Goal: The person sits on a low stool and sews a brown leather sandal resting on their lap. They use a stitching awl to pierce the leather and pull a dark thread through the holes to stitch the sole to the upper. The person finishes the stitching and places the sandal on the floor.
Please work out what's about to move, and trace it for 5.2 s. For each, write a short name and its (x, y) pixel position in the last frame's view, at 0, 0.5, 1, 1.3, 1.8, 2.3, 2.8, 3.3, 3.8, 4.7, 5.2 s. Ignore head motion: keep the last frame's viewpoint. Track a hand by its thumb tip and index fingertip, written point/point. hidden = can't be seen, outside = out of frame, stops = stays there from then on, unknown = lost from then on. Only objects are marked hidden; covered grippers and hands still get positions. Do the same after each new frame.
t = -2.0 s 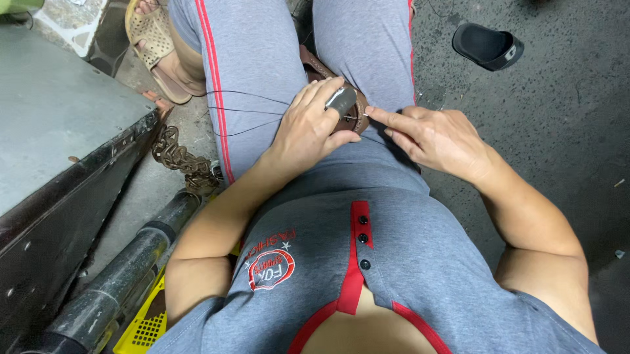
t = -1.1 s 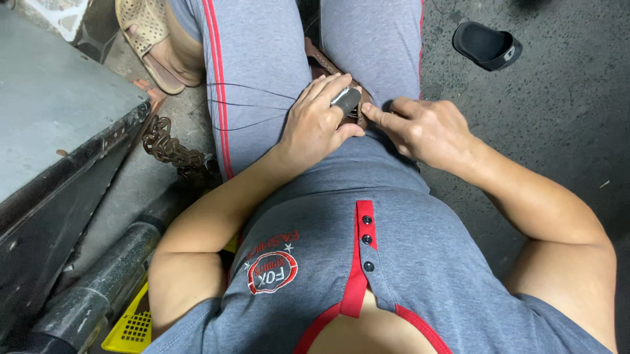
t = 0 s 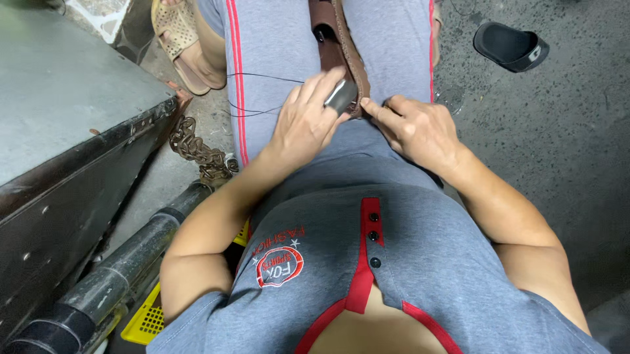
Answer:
brown leather sandal: (337, 47) (344, 41) (349, 49) (349, 46) (353, 42) (346, 50) (347, 49) (349, 48) (341, 45) stops
wooden-handled stitching awl: (386, 108) (395, 107) (391, 106) (392, 106) (430, 137) (386, 137) (408, 122) (428, 101) (394, 95) (422, 108) (394, 109)
dark thread: (264, 93) (267, 86) (270, 97) (273, 95) (277, 95) (283, 102) (277, 95) (280, 95) (365, 72) (288, 100) (250, 78)
left hand: (347, 110)/(339, 98) (345, 115)/(332, 114) (352, 100)/(347, 101) (349, 114)/(342, 110) (347, 87)/(344, 68) (362, 120)/(352, 120) (333, 104)/(336, 111) (330, 109)/(332, 116) outside/(347, 4) outside (343, 99)/(328, 73)
right hand: (377, 118)/(365, 107) (386, 115)/(375, 104) (386, 111)/(371, 102) (387, 114)/(368, 100) (419, 147)/(409, 117) (359, 145)/(362, 140) (394, 121)/(384, 111) (399, 102)/(405, 81) (364, 108)/(367, 112) (414, 117)/(409, 83) (389, 123)/(373, 97)

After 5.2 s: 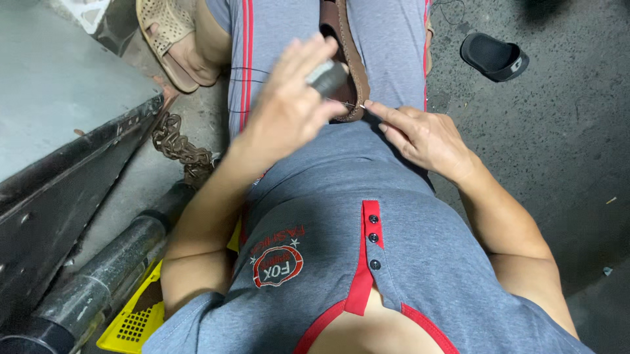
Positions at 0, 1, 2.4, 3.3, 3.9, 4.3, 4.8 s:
wooden-handled stitching awl: (390, 116) (383, 101) (386, 105) (394, 110) (422, 131) (387, 130) (398, 120)
dark thread: (248, 81) (265, 86) (277, 100) (264, 97) (269, 91) (269, 93) (262, 94)
left hand: (343, 106)/(329, 80) (358, 117)/(335, 104) (294, 137)/(296, 137) (347, 109)/(347, 100) (345, 106)/(331, 109) (358, 118)/(338, 119) (334, 100)/(334, 107)
right hand: (384, 130)/(369, 104) (376, 114)/(362, 96) (377, 117)/(364, 105) (389, 121)/(364, 102) (398, 146)/(392, 114) (361, 140)/(364, 135) (381, 122)/(370, 113)

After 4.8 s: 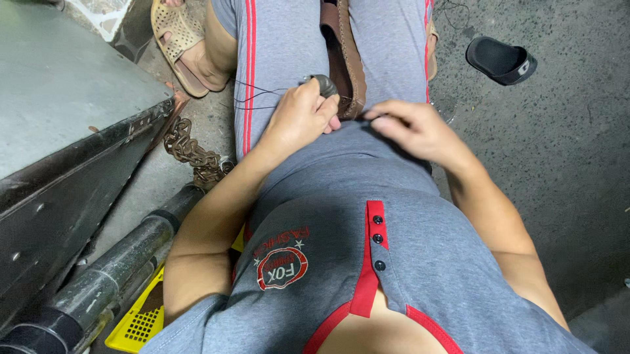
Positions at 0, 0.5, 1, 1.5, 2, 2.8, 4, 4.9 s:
brown leather sandal: (344, 51) (345, 50) (344, 38) (344, 38) (344, 38) (343, 43) (344, 48) (345, 59)
wooden-handled stitching awl: (398, 120) (475, 95) (390, 90) (392, 97) (438, 107) (390, 104) (382, 99) (385, 120)
dark thread: (266, 96) (384, 97) (387, 70) (392, 68) (292, 108) (263, 86) (263, 86) (262, 106)
left hand: (335, 101)/(335, 108) (345, 106)/(331, 109) outside/(343, 17) (360, 2)/(362, 22) outside/(139, 4) (361, 119)/(332, 104) (361, 118)/(338, 98) (341, 107)/(337, 116)
right hand: (380, 121)/(370, 113) (469, 75)/(480, 53) (362, 106)/(363, 107) (364, 107)/(370, 110) (421, 112)/(413, 79) (385, 115)/(366, 94) (370, 108)/(360, 90) (378, 126)/(364, 118)

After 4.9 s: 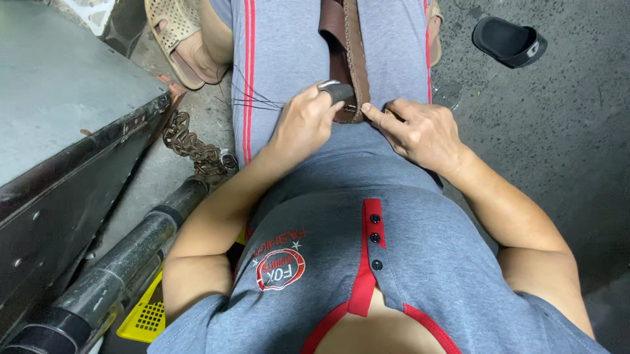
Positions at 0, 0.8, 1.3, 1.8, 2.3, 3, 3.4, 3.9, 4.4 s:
brown leather sandal: (345, 51) (344, 63) stops
wooden-handled stitching awl: (388, 113) (390, 126) (393, 128) (419, 140) (388, 152) (463, 114) (437, 101) (395, 114) (408, 118)
dark thread: (260, 101) (256, 110) (262, 110) (263, 106) (268, 114) (274, 109) (267, 111) (312, 119) (301, 128)
left hand: (341, 101)/(337, 111) (343, 113)/(342, 110) (347, 130)/(345, 120) (345, 107)/(335, 110) (358, 132)/(343, 134) (330, 119)/(330, 121) (338, 122)/(332, 127) (339, 15)/(340, 48) (351, 56)/(353, 86)
right hand: (381, 120)/(366, 112) (383, 130)/(366, 125) (387, 137)/(365, 122) (426, 156)/(402, 129) (367, 152)/(363, 148) (485, 90)/(461, 82) (429, 111)/(424, 88) (367, 131)/(370, 131) (375, 134)/(378, 130)

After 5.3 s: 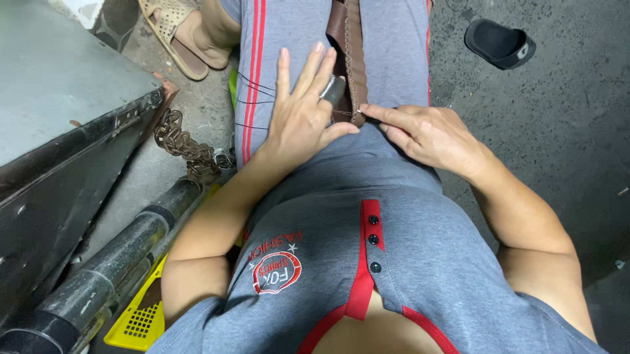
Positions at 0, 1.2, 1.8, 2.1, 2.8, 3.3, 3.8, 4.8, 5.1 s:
brown leather sandal: (348, 55) (350, 19) outside (346, 1) (348, 30) (349, 32) (349, 35) (350, 34) (349, 29)
wooden-handled stitching awl: (388, 120) (392, 120) (393, 116) (391, 108) (392, 98) (409, 99) (424, 118) (507, 86) (473, 86)
dark thread: (256, 100) (256, 100) (256, 100) (266, 113) (264, 122) (263, 112) (270, 109) (271, 96) (270, 98)
left hand: (361, 131)/(323, 111) (367, 121)/(343, 103) (371, 121)/(348, 87) (354, 119)/(335, 99) (349, 100)/(354, 94) (351, 103)/(347, 92) (344, 108)/(333, 113) (337, 98)/(337, 91) (341, 99)/(331, 103)
right hand: (388, 128)/(363, 106) (386, 125)/(369, 116) (382, 123)/(371, 111) (382, 116)/(371, 105) (381, 106)/(369, 96) (408, 114)/(378, 94) (396, 129)/(396, 106) (518, 47)/(500, 45) (461, 74)/(472, 36)

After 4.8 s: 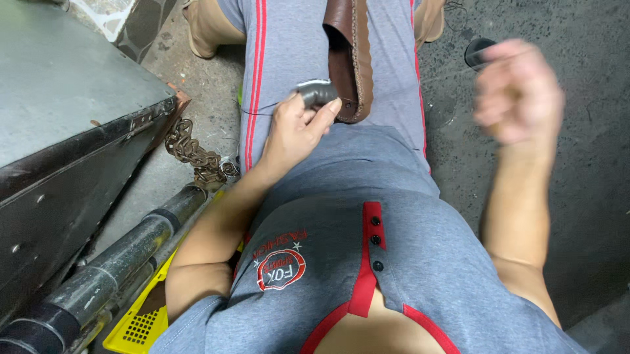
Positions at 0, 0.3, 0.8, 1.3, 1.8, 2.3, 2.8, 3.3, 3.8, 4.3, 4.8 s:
wooden-handled stitching awl: (497, 98) (464, 98) (396, 93) (401, 97) (394, 111) (394, 110) (400, 99) (376, 113) (386, 120) (402, 122) (431, 131)
dark thread: (276, 104) (275, 107) (315, 108) (308, 114) (288, 106) (265, 99) (265, 99) (258, 103) (264, 112) (266, 115) (272, 114)
left hand: (336, 107)/(337, 100) (341, 108)/(332, 112) (315, 9)/(326, 32) (348, 1)/(351, 20) (180, 35)/(163, 46) (371, 126)/(334, 105) (369, 126)/(345, 100) (335, 122)/(322, 129) (354, 120)/(356, 119) (353, 123)/(355, 115) (349, 113)/(347, 105)
right hand: (506, 63)/(489, 61) (452, 87)/(461, 52) (368, 106)/(374, 109) (371, 113)/(377, 114) (395, 122)/(377, 98) (393, 121)/(371, 99) (393, 112)/(371, 93) (369, 128)/(359, 119) (381, 126)/(367, 119) (399, 132)/(372, 117) (415, 149)/(406, 122)

